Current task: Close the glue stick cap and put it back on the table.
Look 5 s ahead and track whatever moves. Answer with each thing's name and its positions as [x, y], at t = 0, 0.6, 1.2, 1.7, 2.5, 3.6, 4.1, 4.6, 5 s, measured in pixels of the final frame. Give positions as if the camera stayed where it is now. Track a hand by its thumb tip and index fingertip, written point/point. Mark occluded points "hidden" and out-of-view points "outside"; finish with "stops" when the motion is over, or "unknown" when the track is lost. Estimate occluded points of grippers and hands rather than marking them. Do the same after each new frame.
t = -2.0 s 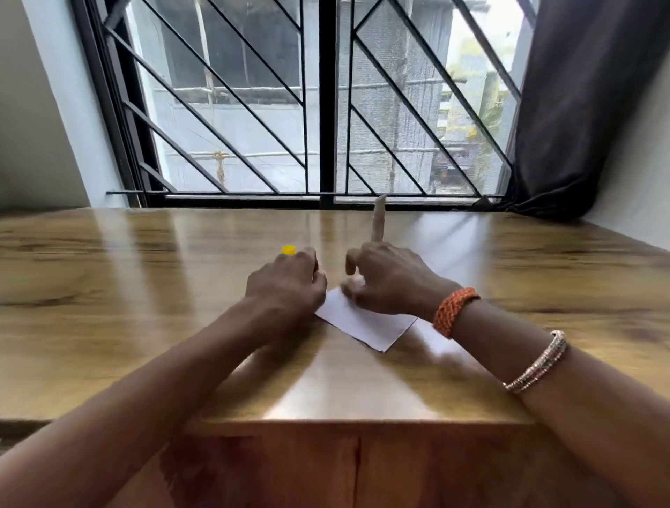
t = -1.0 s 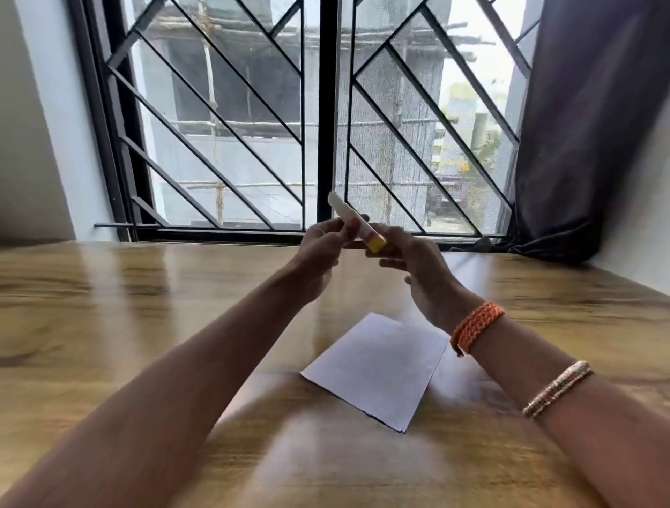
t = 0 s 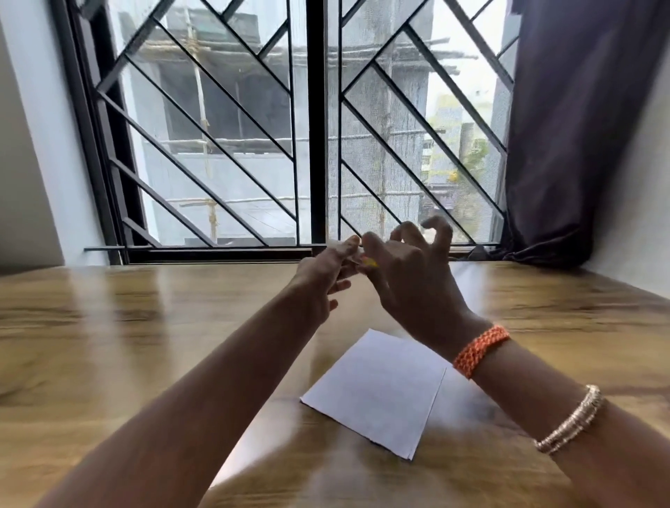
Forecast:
left hand: [359, 238]/[368, 261] [358, 234]/[366, 250] [356, 240]/[362, 254] [349, 243]/[358, 253] [357, 242]/[366, 254] [357, 239]/[365, 247] [356, 238]/[365, 256] [355, 244]/[360, 263] [354, 251]/[357, 265]
right hand: [373, 261]/[369, 248] [362, 243]/[381, 249] [371, 248]/[373, 256] [353, 257]/[371, 260] [368, 269]/[371, 257] [372, 244]/[371, 253] [374, 265]/[365, 243] [383, 272]/[361, 251] [384, 274]/[351, 258]

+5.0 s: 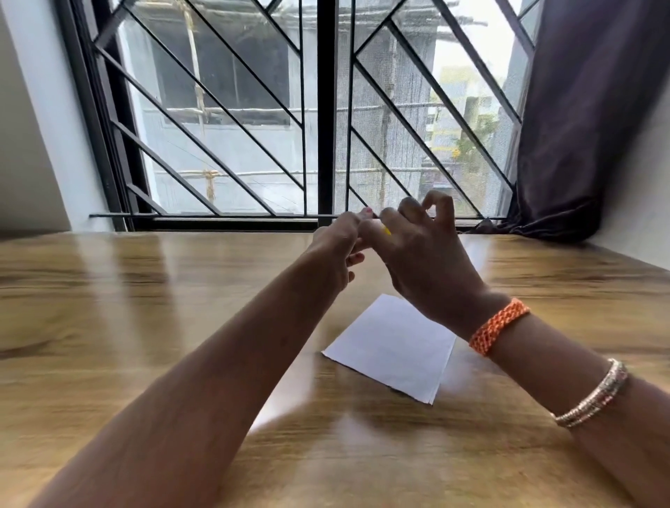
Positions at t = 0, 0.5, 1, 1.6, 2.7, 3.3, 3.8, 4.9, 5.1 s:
glue stick with yellow base: [377, 224] [374, 227] [372, 231] [378, 231] [252, 265] [282, 245] [287, 251] [337, 284] [332, 287]
yellow glue stick cap: hidden hidden hidden hidden [287, 287] [309, 244] [311, 243] [337, 252] [332, 256]
left hand: [373, 216]/[376, 230] [370, 219]/[375, 235] [370, 216]/[374, 236] [373, 220]/[378, 241] [261, 243]/[249, 264] [295, 240]/[289, 233] [289, 249]/[300, 244] [341, 270]/[344, 275] [339, 274]/[339, 273]
right hand: [403, 238]/[372, 221] [395, 242]/[370, 221] [370, 239]/[373, 225] [368, 237]/[376, 230] [276, 294]/[287, 285] [298, 253]/[304, 239] [305, 253]/[302, 240] [400, 276]/[391, 275] [387, 295]/[382, 293]

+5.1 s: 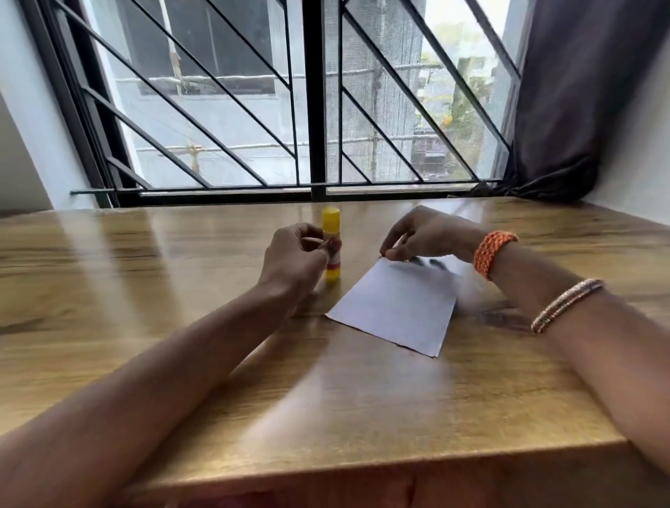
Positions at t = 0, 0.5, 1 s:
glue stick with yellow base: [332, 250] [333, 249] [323, 220]
yellow glue stick cap: [331, 219] [332, 219] [321, 199]
white paper sheet: [398, 303] [398, 300] [390, 237]
left hand: [339, 237]/[339, 236] [342, 235]/[338, 234] [330, 221]/[323, 206]
right hand: [387, 257]/[382, 256] [390, 252]/[388, 257] [371, 208]/[352, 195]

